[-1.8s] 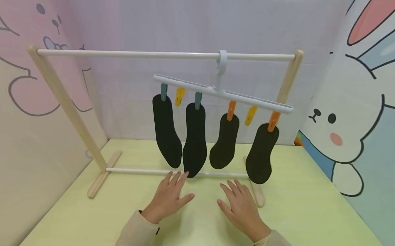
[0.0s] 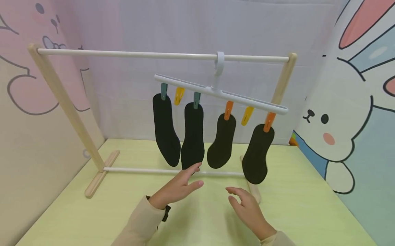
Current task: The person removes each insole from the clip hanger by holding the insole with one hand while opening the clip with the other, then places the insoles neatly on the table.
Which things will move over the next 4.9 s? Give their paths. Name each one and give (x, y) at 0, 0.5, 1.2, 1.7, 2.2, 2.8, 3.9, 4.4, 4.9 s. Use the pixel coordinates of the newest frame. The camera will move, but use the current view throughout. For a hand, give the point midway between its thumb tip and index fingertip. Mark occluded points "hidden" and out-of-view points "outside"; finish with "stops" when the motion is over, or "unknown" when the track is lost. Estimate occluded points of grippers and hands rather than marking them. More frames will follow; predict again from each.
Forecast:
short black insole: (258, 154) (258, 154) (258, 154) (258, 154) (258, 154) (255, 160) (253, 165) (254, 168) (250, 172)
left hand: (202, 172) (208, 168) (213, 168) (217, 165) (224, 162) (230, 160) (240, 153) (246, 145) (249, 143)
right hand: (226, 192) (231, 193) (239, 190) (245, 189) (253, 188) (263, 186) (254, 185) (255, 189) (251, 195)

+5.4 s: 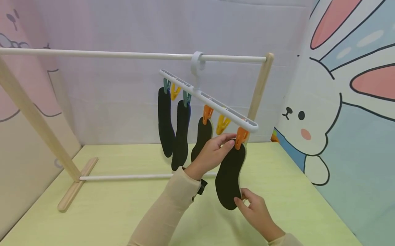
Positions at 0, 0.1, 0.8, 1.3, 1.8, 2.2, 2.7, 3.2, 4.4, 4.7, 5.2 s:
left hand: (235, 139) (236, 139) (238, 138) (238, 135) (240, 134) (241, 135) (242, 132) (244, 127) (244, 128) (244, 131) (245, 131)

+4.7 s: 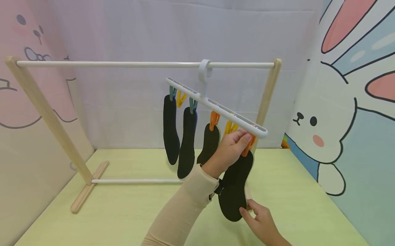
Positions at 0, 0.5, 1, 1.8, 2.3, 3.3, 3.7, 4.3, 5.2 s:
white hanger with colored clips: (204, 100) (204, 101) (203, 101) (201, 101) (200, 101) (200, 101) (197, 100) (194, 100) (187, 100)
left hand: (252, 137) (252, 137) (252, 135) (250, 134) (249, 134) (248, 134) (246, 133) (244, 132) (236, 130)

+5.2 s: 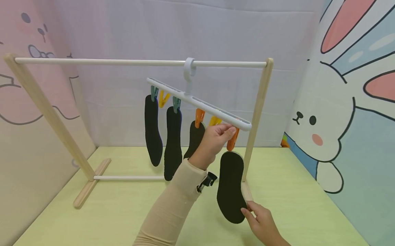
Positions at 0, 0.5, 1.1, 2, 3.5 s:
short black insole: (231, 187) (231, 187) (231, 188) (234, 185) (243, 186)
right hand: (239, 210) (240, 210) (240, 210) (243, 206) (251, 205)

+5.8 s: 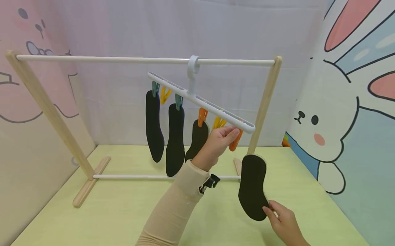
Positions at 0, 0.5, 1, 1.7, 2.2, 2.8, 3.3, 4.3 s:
short black insole: hidden (254, 189) (255, 189) (254, 188) (256, 189) (258, 190) (260, 191) (264, 194)

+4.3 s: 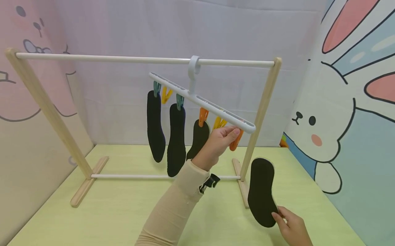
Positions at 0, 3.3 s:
short black insole: (262, 193) (276, 200)
right hand: (271, 212) (289, 217)

